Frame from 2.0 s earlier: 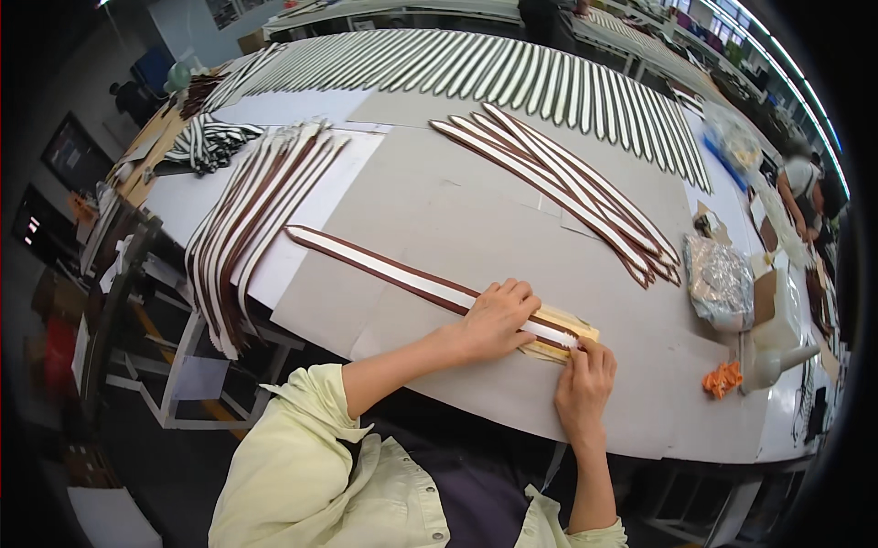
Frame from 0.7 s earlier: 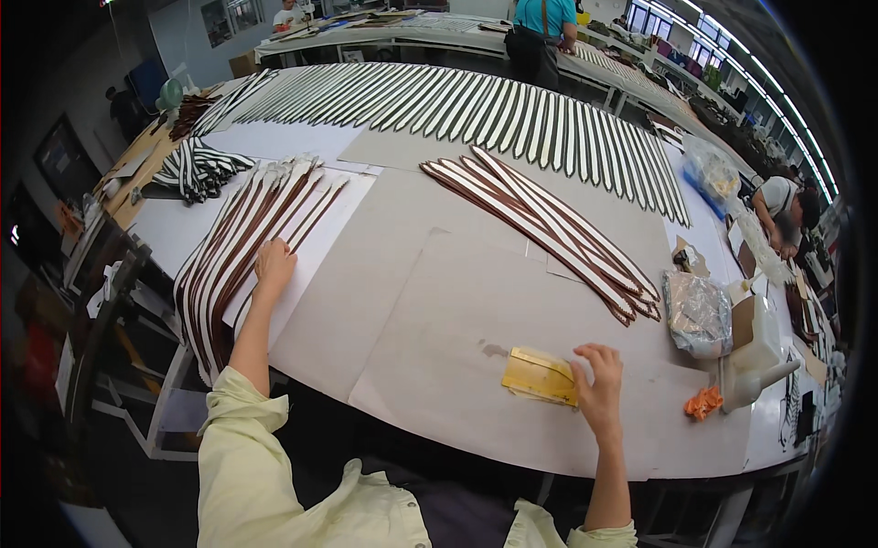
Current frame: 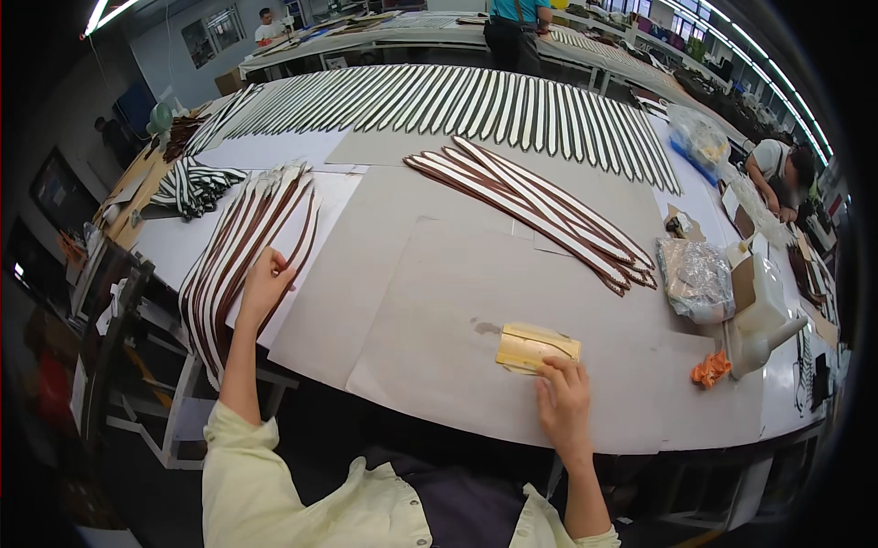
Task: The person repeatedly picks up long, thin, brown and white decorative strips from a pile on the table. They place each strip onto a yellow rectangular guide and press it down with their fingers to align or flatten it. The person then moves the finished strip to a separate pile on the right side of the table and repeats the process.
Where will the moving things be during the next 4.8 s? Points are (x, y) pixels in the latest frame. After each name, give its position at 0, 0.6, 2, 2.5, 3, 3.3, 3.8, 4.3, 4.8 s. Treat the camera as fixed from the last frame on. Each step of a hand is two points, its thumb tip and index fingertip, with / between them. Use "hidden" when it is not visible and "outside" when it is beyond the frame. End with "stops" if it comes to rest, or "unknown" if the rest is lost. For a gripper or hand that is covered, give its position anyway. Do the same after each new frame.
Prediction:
brown and white strip: (287, 274) (377, 382) (495, 331) (498, 333) (478, 327) (466, 328) (467, 328) (480, 330) (475, 328)
left hand: (293, 271)/(282, 267) (265, 426)/(260, 368) (529, 346)/(530, 337) (530, 346)/(531, 337) (516, 362)/(529, 330) (513, 362)/(522, 341) (492, 355)/(510, 341) (545, 351)/(559, 341) (535, 354)/(556, 349)
right hand: (539, 382)/(541, 369) (476, 363)/(460, 369) (533, 394)/(550, 365) (530, 387)/(551, 364) (541, 390)/(556, 364) (545, 390)/(559, 364) (549, 387)/(559, 363) (549, 370)/(555, 360) (550, 375)/(558, 362)

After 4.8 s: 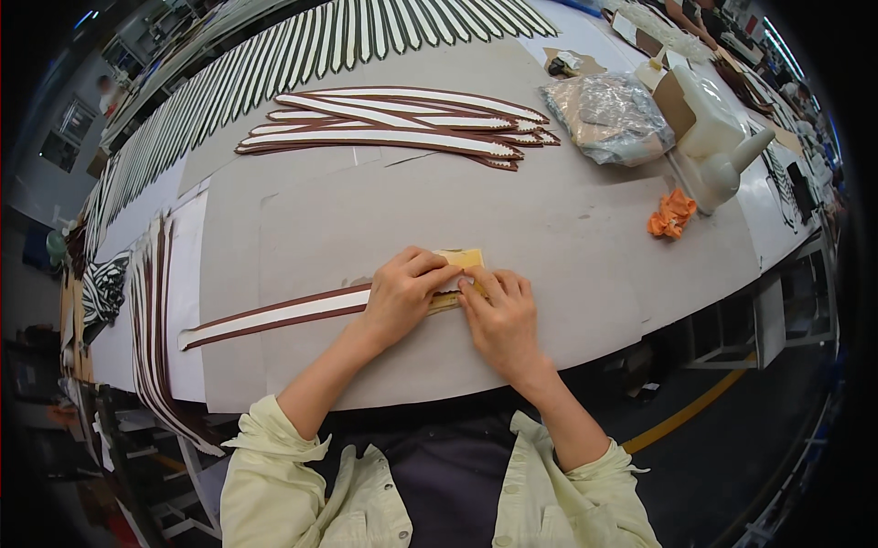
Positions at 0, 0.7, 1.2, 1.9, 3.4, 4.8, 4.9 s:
left hand: (438, 282)/(457, 267) (423, 295)/(442, 269) (411, 301)/(434, 273) (420, 302)/(448, 273) (424, 300)/(440, 266) (399, 333)/(410, 296) (404, 333)/(415, 293)
right hand: (464, 300)/(465, 282) (468, 316)/(463, 284) (467, 316)/(462, 286) (469, 310)/(462, 280) (469, 309)/(458, 285) (451, 283)/(455, 278) (452, 283)/(457, 277)

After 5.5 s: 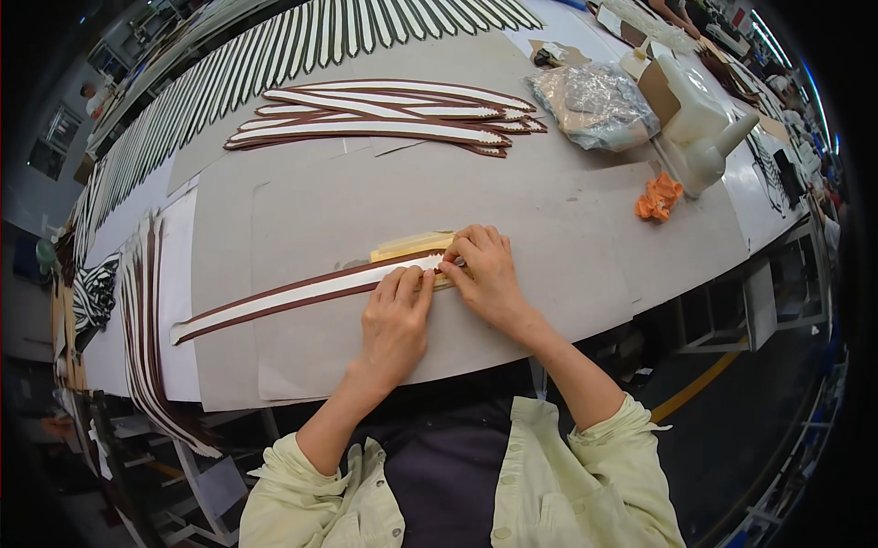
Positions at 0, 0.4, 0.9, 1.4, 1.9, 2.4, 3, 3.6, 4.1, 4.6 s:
brown and white strip: (316, 289) (317, 288) (321, 288) (322, 288) (323, 288) (313, 290) (313, 289) (318, 291) (403, 278) (270, 259)
left hand: (414, 307)/(432, 269) (417, 312)/(436, 271) (423, 312)/(442, 268) (423, 308)/(448, 266) (430, 306)/(445, 267) (416, 309)/(434, 271) (408, 311)/(429, 274) (329, 297)/(322, 281) (228, 317)/(227, 317) (140, 206)/(150, 190)
right hand: (445, 266)/(452, 261) (443, 260)/(451, 254) (439, 262)/(452, 250) (467, 255)/(462, 248) (485, 291)/(464, 263) (469, 294)/(462, 266) (449, 306)/(442, 271) (417, 267)/(411, 257) (569, 279)/(572, 270) (473, 346)/(468, 330)

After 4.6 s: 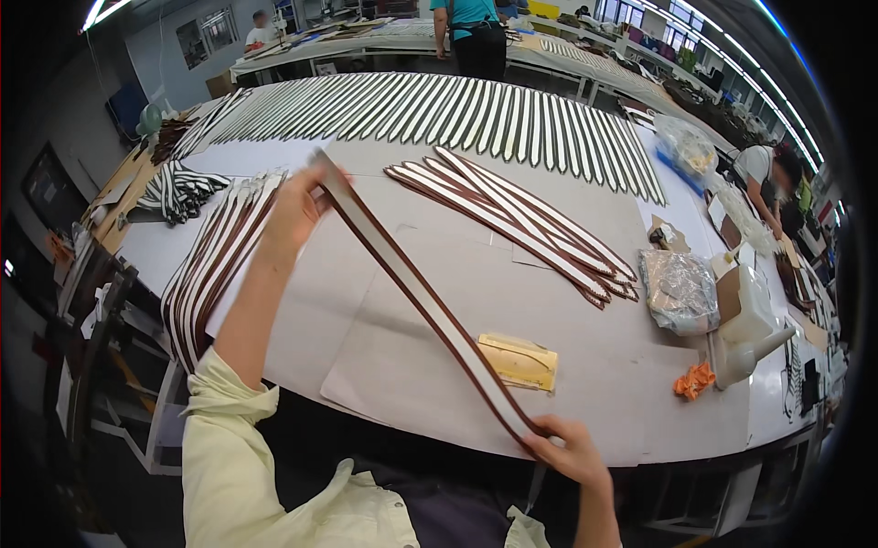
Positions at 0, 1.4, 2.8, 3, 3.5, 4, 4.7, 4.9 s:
left hand: (319, 170)/(333, 164) (506, 353)/(506, 344) (486, 353)/(513, 345) (469, 362)/(491, 350) (525, 359)/(538, 352) (510, 361)/(537, 360) (534, 362)/(543, 355) (534, 361)/(536, 354)
right hand: (524, 438)/(523, 426) (521, 404)/(536, 383) (520, 403)/(534, 378) (526, 402)/(538, 377) (530, 398)/(536, 374) (531, 396)/(537, 376) (528, 401)/(536, 381) (527, 401)/(534, 382)

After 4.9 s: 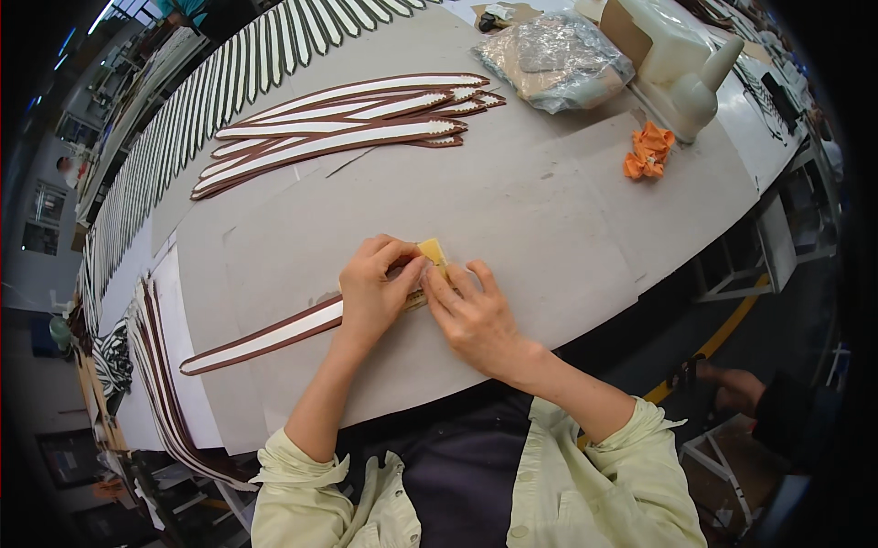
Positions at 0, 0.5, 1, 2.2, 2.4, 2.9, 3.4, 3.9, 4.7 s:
left hand: (420, 263)/(415, 253) (400, 277)/(420, 262) (398, 292)/(419, 264) (375, 306)/(392, 268) (375, 307)/(394, 267) (387, 303)/(396, 269) (373, 296)/(381, 274) (354, 321)/(364, 284) (387, 325)/(382, 292)
right hand: (443, 311)/(435, 286) (444, 303)/(432, 277) (441, 312)/(431, 278) (435, 312)/(426, 284) (431, 310)/(419, 282) (405, 307)/(401, 276) (397, 298)/(396, 281) (369, 287)/(375, 270) (373, 291)/(378, 269)

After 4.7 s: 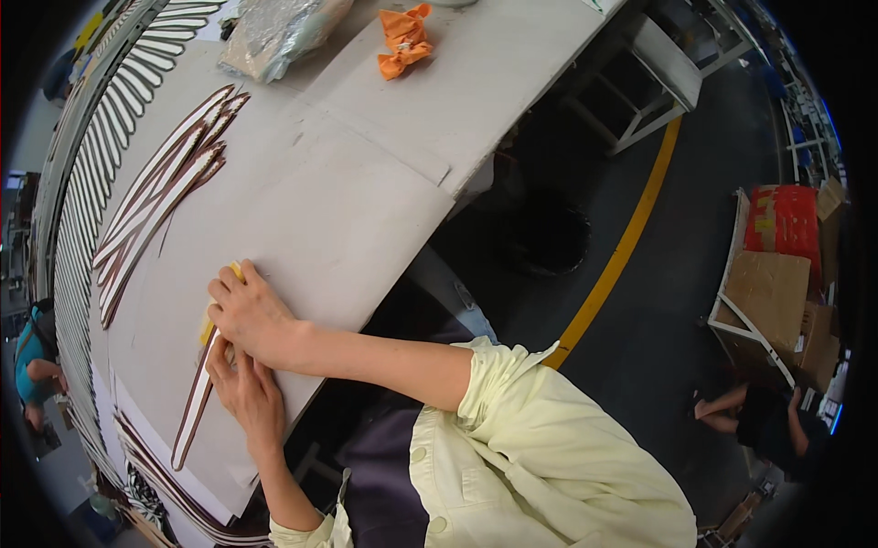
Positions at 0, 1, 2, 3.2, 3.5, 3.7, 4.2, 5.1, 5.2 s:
brown and white strip: (203, 379) (206, 382) (201, 385) (200, 403) (203, 416) (208, 415) (121, 311) (157, 226) (161, 223)
left hand: (255, 355)/(237, 329) (271, 349)/(245, 319) (292, 334)/(247, 305) (236, 358)/(214, 341) (229, 372)/(209, 365) (230, 394)/(211, 385) (124, 369)/(96, 369) (173, 448)/(171, 447) (170, 441)/(169, 440)
right hand: (237, 330)/(231, 309) (242, 308)/(242, 293) (283, 319)/(260, 298) (288, 321)/(250, 312) (257, 312)/(245, 310) (253, 310)/(240, 310) (183, 164)/(177, 163) (251, 137)/(248, 137) (237, 126)/(233, 127)

